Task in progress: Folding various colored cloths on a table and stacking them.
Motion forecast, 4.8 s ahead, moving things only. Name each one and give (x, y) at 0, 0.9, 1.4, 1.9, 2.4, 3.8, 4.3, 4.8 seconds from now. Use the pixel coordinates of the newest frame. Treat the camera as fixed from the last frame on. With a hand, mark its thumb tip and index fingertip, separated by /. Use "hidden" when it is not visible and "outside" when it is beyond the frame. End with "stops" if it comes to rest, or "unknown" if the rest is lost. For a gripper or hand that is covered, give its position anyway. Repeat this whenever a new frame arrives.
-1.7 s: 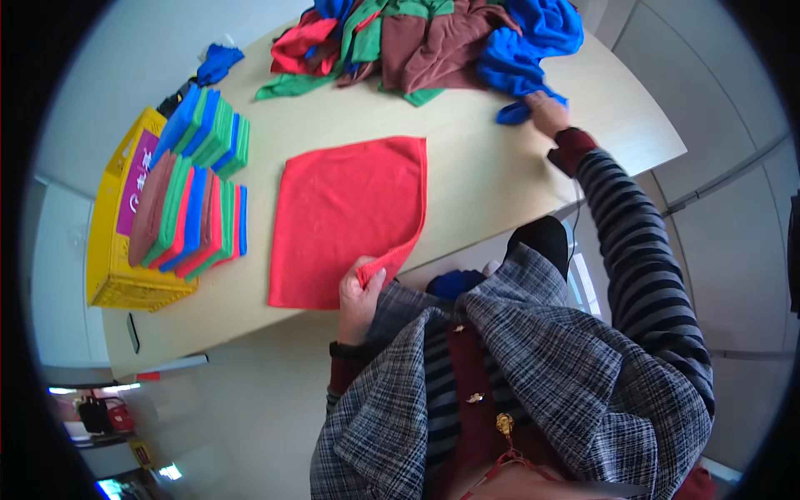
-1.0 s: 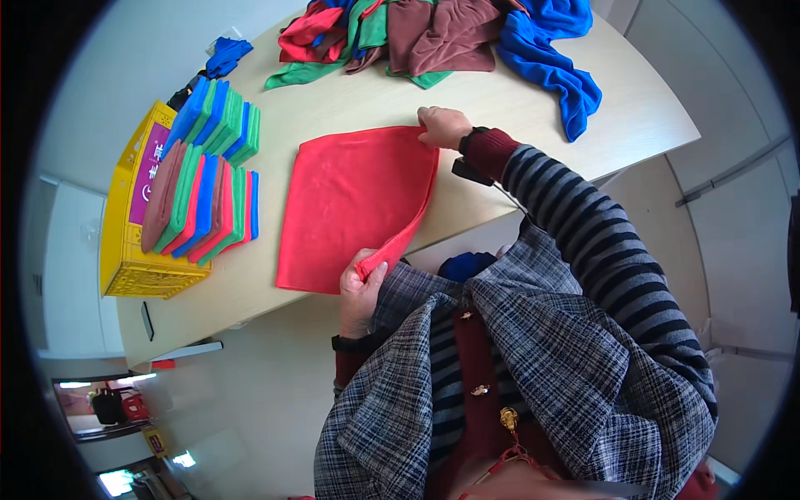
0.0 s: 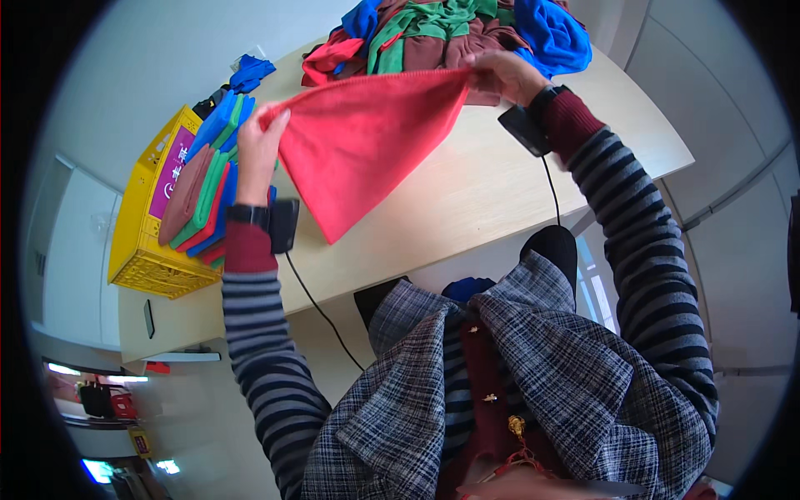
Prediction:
red cloth: (360, 135) (402, 195) (398, 204) (403, 200) (402, 200) (395, 180) (409, 168) (401, 175)
left hand: (285, 111)/(284, 109) (328, 270)/(330, 255) (467, 230)/(461, 217) (460, 217)/(460, 218) (456, 214)/(453, 215) (295, 233)/(295, 227) (262, 146)/(265, 139) (322, 254)/(324, 248)
right hand: (467, 58)/(462, 64) (486, 223)/(476, 217) (475, 226)/(462, 210) (472, 221)/(465, 210) (476, 217)/(471, 207) (509, 129)/(498, 124) (491, 53)/(484, 51) (504, 183)/(494, 178)

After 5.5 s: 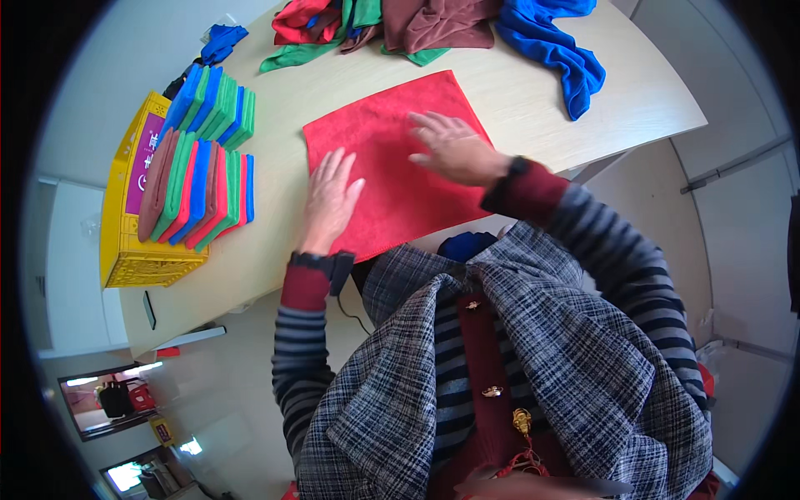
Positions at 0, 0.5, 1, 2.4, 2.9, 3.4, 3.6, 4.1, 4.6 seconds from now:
red cloth: (398, 169) (401, 164) (402, 168) (408, 160) (402, 155) (406, 151) (404, 150) (401, 156) (405, 177)
left hand: (357, 180)/(349, 154) (346, 193)/(326, 167) (376, 138)/(357, 115) (325, 141)/(306, 129) (367, 189)/(347, 165) (364, 175)/(340, 154) (371, 183)/(347, 161) (373, 238)/(355, 204) (346, 271)/(343, 260)
right hand: (413, 160)/(412, 131) (455, 142)/(457, 107) (377, 130)/(383, 102) (457, 93)/(462, 70) (431, 176)/(430, 141) (463, 135)/(461, 107) (462, 146)/(461, 114) (472, 191)/(461, 154) (514, 195)/(496, 182)

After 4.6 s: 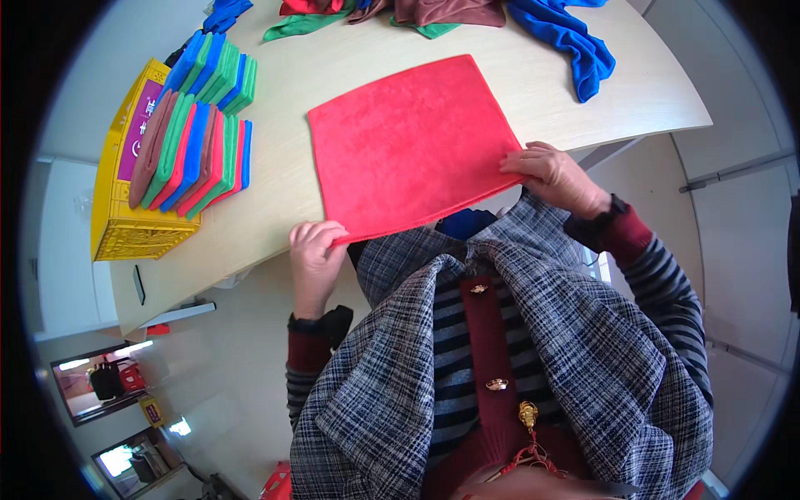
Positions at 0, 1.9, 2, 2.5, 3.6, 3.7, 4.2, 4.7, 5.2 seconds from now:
red cloth: (410, 147) (406, 114) (404, 114) (405, 130) (403, 138) (404, 139) (405, 143) (403, 142) (392, 146)
left hand: (342, 244)/(340, 231) (362, 181)/(350, 155) (352, 184)/(339, 160) (351, 197)/(348, 187) (363, 169)/(338, 144) (386, 171)/(366, 142) (385, 191)/(380, 185) (330, 178)/(316, 181) (303, 154)/(307, 146)
right hand: (521, 174)/(503, 159) (458, 147)/(460, 111) (478, 132)/(483, 100) (448, 163)/(440, 134) (462, 117)/(462, 87) (448, 129)/(444, 97) (466, 145)/(456, 116) (421, 178)/(418, 131) unknown

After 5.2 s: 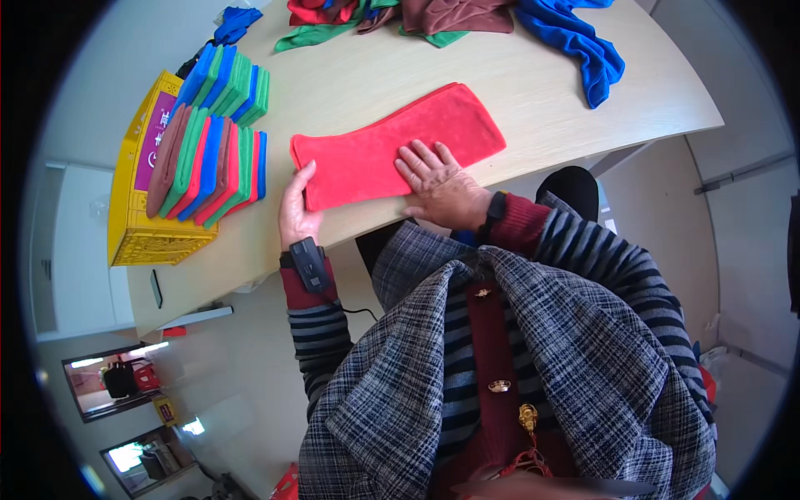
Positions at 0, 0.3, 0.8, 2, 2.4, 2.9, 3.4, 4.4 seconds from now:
red cloth: (400, 152) (409, 133) (426, 134) (432, 132) (423, 134) stops
left hand: (314, 163)/(318, 155) (376, 103)/(377, 101) (444, 109)/(438, 112) (433, 184)/(421, 146) (420, 191)/(409, 158) (405, 134)/(393, 111) (419, 179)/(402, 150) (405, 183)/(403, 158)

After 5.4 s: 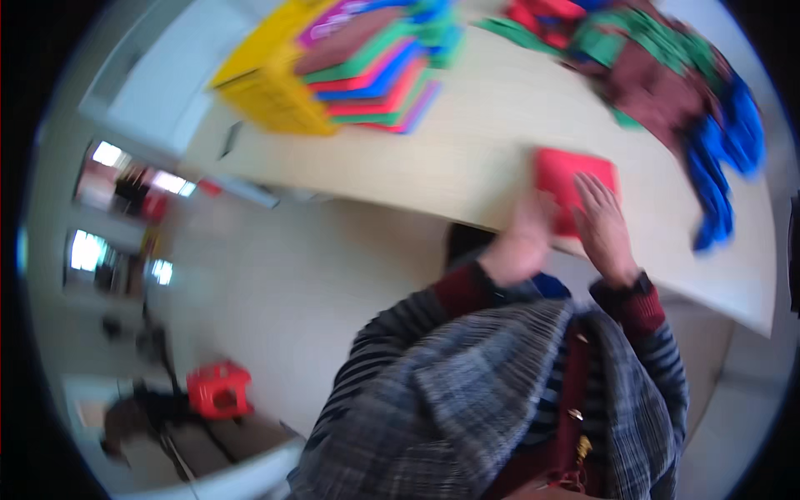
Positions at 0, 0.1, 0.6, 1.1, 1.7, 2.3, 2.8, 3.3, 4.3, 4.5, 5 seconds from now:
left hand: (539, 228)/(546, 203) (557, 238)/(562, 204) (547, 226)/(548, 194) (573, 203)/(564, 174) (570, 198)/(564, 162) (558, 201)/(551, 164) (543, 230)/(555, 198) (538, 226)/(551, 209) (549, 216)/(553, 195) (551, 229)/(555, 205) (562, 183)/(563, 154)
right hand: (579, 209)/(577, 176) (560, 205)/(565, 174) (583, 193)/(587, 166) (589, 183)/(592, 156) (586, 197)/(592, 168) (591, 203)/(603, 175) (573, 211)/(585, 182) (549, 184)/(561, 156) (564, 204)/(575, 177) unknown

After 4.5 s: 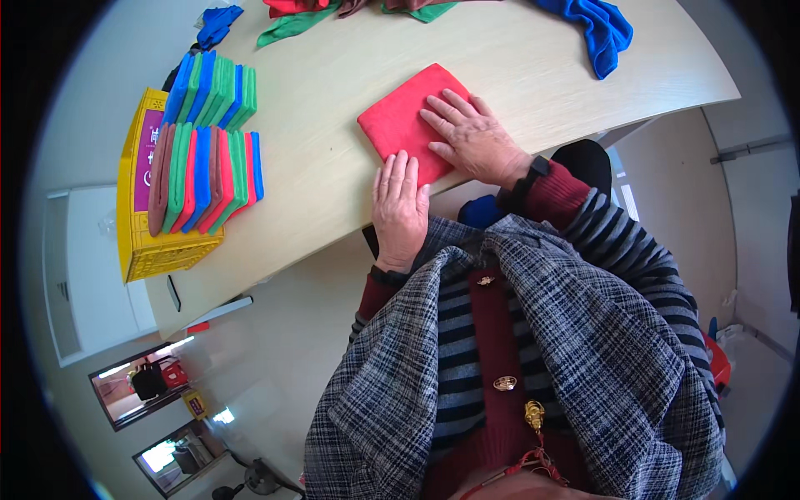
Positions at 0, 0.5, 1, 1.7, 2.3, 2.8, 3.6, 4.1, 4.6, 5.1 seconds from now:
red cloth: (419, 122) (421, 130) (418, 135) (368, 219) (123, 159) (151, 176) (144, 170) stops
blue cloth: (595, 20) (595, 20) (595, 20) (595, 20) (595, 20) (595, 20) outside (528, 72) (451, 104) (450, 79)
left hand: (427, 185)/(414, 160) (409, 131)/(390, 103) (412, 141)/(385, 115) (341, 219)/(348, 205) (110, 185)/(116, 173) (135, 209)/(130, 221) (388, 175)/(386, 173) (395, 168)/(396, 156) (454, 196)/(452, 173) (406, 184)/(399, 175)

